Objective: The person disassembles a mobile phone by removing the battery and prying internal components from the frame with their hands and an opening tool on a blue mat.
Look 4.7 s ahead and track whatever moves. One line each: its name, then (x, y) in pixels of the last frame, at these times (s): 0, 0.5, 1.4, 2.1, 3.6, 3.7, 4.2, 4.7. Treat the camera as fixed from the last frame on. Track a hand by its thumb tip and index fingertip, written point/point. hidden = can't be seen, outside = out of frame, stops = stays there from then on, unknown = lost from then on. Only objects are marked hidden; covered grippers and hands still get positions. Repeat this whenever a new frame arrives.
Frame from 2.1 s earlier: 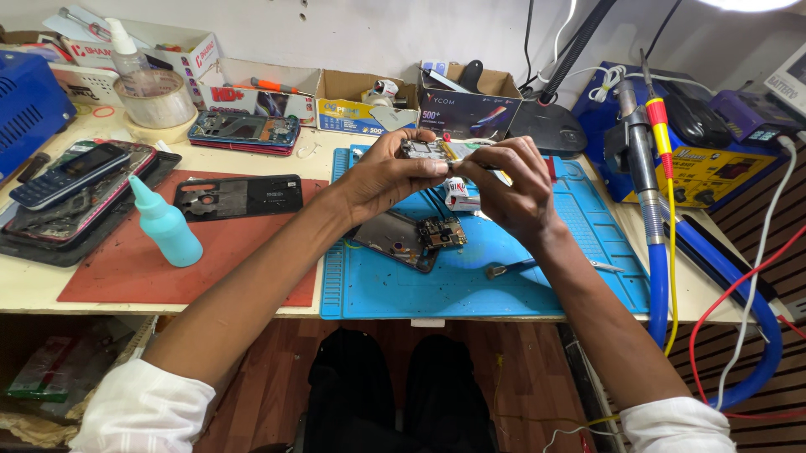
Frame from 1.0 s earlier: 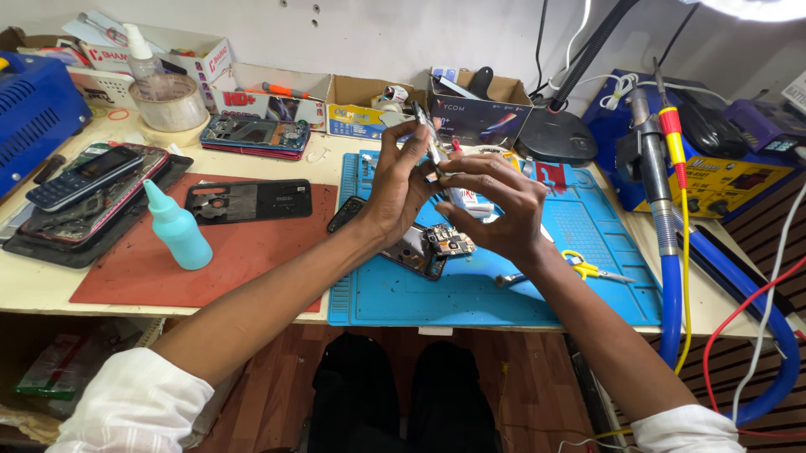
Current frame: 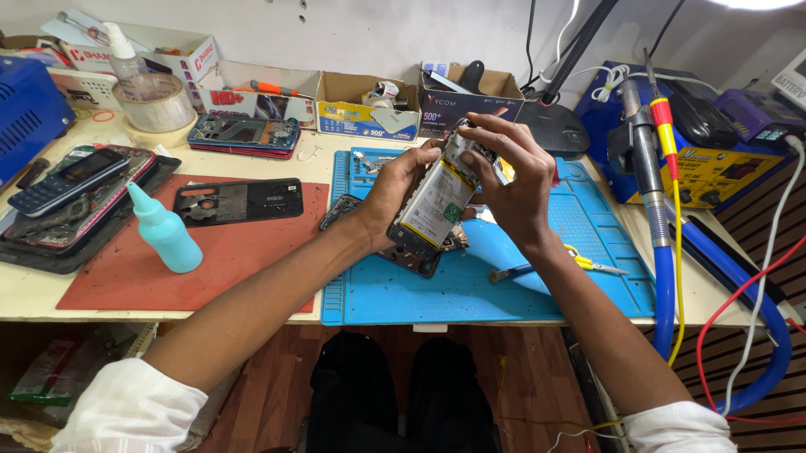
opened phone with white battery: (440, 193) (434, 197) (396, 159) (392, 168) (384, 175) (377, 173) (323, 169) (317, 168)
small circuit board: (456, 238) (456, 238) (456, 238) (433, 243) (451, 179) (456, 168) (430, 241) hidden
dark phone housing frame: (385, 240) (385, 240) (385, 240) (385, 240) (385, 240) (385, 240) (385, 240) (365, 230)
left hand: (434, 148)/(465, 146) (436, 146)/(460, 148) (374, 97)/(425, 123) (392, 110)/(399, 117) (407, 122)/(411, 122) (396, 109)/(411, 118) (350, 98)/(377, 126) (338, 90)/(367, 126)
right hand: (465, 155)/(465, 129) (465, 160)/(459, 146) (454, 169)/(446, 144) (427, 262)/(411, 250) (450, 206)/(459, 160) (452, 194)/(463, 155) (447, 258)/(430, 229) (372, 269)/(362, 196)

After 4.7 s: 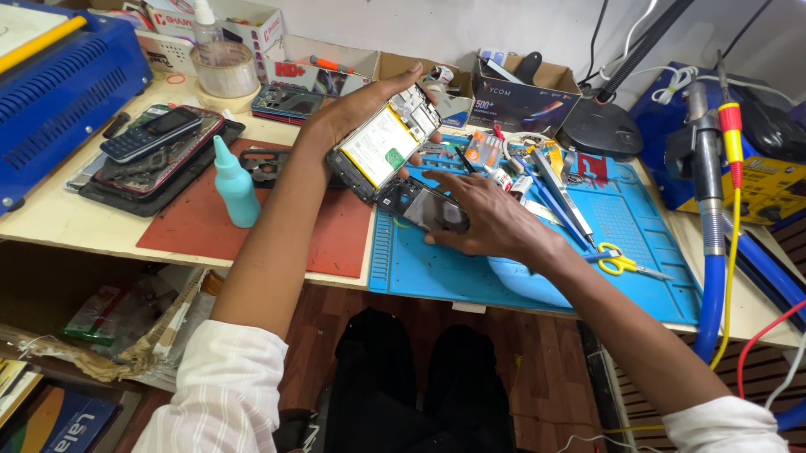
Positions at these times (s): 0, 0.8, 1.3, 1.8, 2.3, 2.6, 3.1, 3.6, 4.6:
opened phone with white battery: (384, 141) (389, 143) (401, 139) (429, 164) (446, 174) (447, 174) (445, 175) (444, 179) (469, 163)
dark phone housing frame: (423, 206) (467, 243) stops
left hand: (418, 65)/(436, 105) (418, 65)/(443, 106) (432, 97)/(437, 116) (462, 149)/(465, 141) (485, 153)/(503, 131) (488, 150)/(499, 137) (492, 149)/(503, 144) (495, 155)/(506, 151) (479, 105)/(515, 132)
right hand: (427, 244)/(425, 172) (457, 224)/(430, 189) (420, 199)/(418, 193) (503, 160)/(500, 162) (517, 156)/(516, 154) (522, 156)/(521, 146) (506, 175)/(508, 167) (500, 182)/(502, 170) (521, 164)/(528, 153)

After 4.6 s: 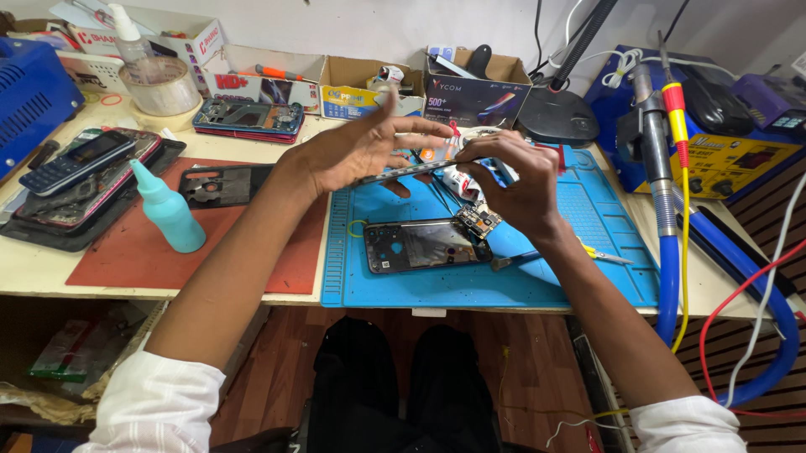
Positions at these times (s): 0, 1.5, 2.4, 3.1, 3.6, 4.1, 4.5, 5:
opened phone with white battery: (405, 171) (432, 188) (433, 193) (437, 196) (435, 195) (435, 195) (441, 196) (441, 198)
left hand: (400, 113)/(450, 134) (430, 201)/(427, 178) (434, 205)/(436, 186) (436, 207)/(437, 192) (434, 208)/(436, 192) (432, 206)/(437, 193) (432, 207)/(438, 194) (434, 209)/(431, 196)
right hand: (460, 166)/(463, 155) (456, 195)/(454, 184) (457, 201)/(456, 190) (461, 198)/(457, 190) (460, 199)/(457, 192) (458, 197)/(456, 191) (469, 190)/(462, 184) (459, 193)/(455, 190)

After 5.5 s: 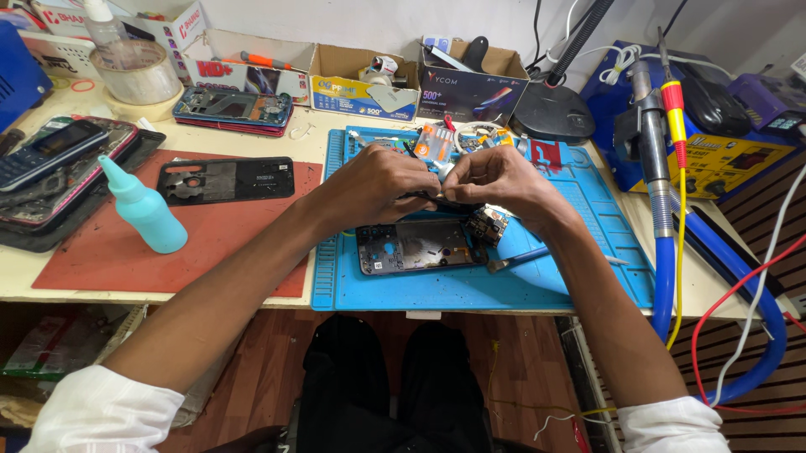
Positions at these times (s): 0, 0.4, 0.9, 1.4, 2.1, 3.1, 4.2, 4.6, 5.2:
right hand: (454, 195)/(451, 193) (457, 196)/(453, 194) (456, 201)/(453, 195) (463, 201)/(461, 188) (466, 193)/(469, 181) (466, 190)/(469, 183) (451, 187)/(455, 180) (453, 189)/(457, 183) (460, 180)/(462, 172)

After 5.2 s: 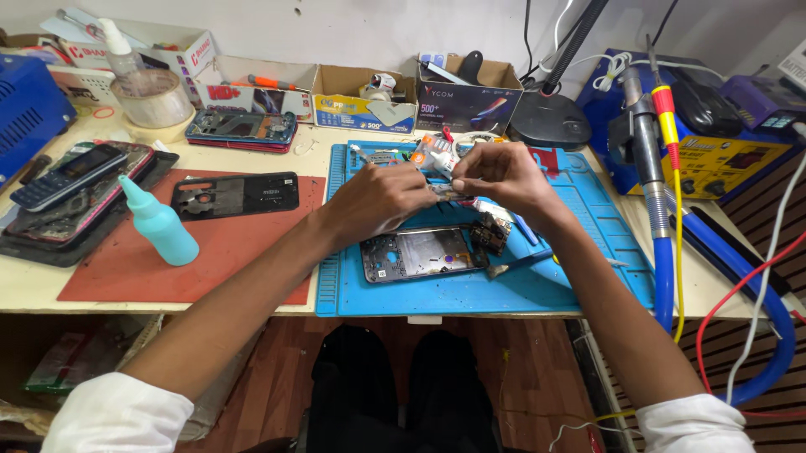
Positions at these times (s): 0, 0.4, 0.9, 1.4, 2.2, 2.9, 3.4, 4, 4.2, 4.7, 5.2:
opened phone with white battery: (441, 194) (437, 190) (427, 192) (428, 193) (424, 193) (420, 200) (415, 176) (410, 186) (410, 185) (410, 184) (403, 181)
left hand: (419, 205)/(429, 200) (423, 202)/(426, 188) (423, 197)/(424, 185) (423, 198)/(423, 187) (424, 201)/(423, 187) (438, 190)/(456, 161) (434, 179)/(430, 136) (430, 180)/(441, 138) (430, 176)/(440, 136) (429, 175)/(438, 133) (423, 167)/(437, 128)
right hand: (458, 187)/(460, 180) (448, 202)/(447, 178) (453, 196)/(444, 186) (446, 193)/(448, 180) (449, 194)/(442, 192) (474, 168)/(476, 165) (443, 177)/(444, 147) (447, 169)/(442, 152) (445, 168)/(443, 153) (446, 167)/(443, 156) (439, 173)/(435, 155)

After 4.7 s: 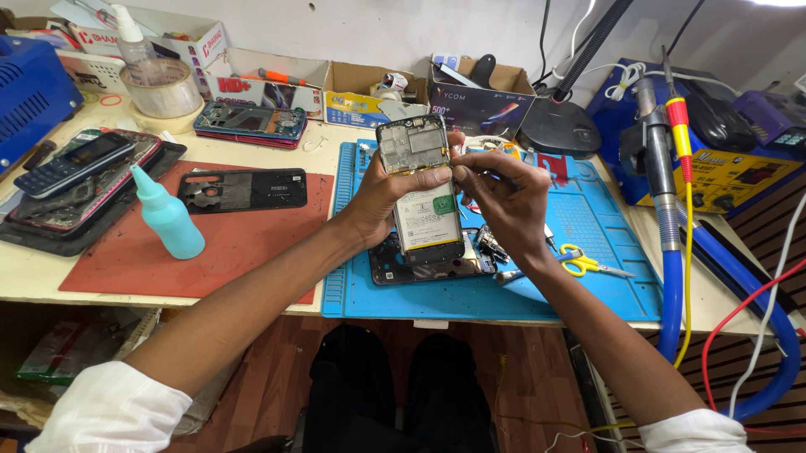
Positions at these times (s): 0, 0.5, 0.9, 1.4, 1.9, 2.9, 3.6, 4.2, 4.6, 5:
opened phone with white battery: (421, 189) (414, 186) (418, 199) (416, 204) (418, 209) (414, 199) (415, 201) stops
left hand: (442, 180)/(451, 139) (436, 173)/(451, 134) (432, 191)/(451, 171) (435, 198)/(445, 172) (437, 201)/(447, 181) (438, 174)/(448, 155) (437, 178)/(451, 146) (438, 181)/(448, 151) (438, 177)/(440, 156) (431, 178)/(439, 162)
right hand: (458, 173)/(455, 162) (450, 179)/(447, 160) (465, 161)/(461, 149) (456, 169)/(453, 153) (465, 169)/(464, 163) (453, 177)/(462, 178) (452, 177)/(456, 168) (452, 177)/(450, 167) (451, 178)/(449, 169) (447, 181)/(448, 174)

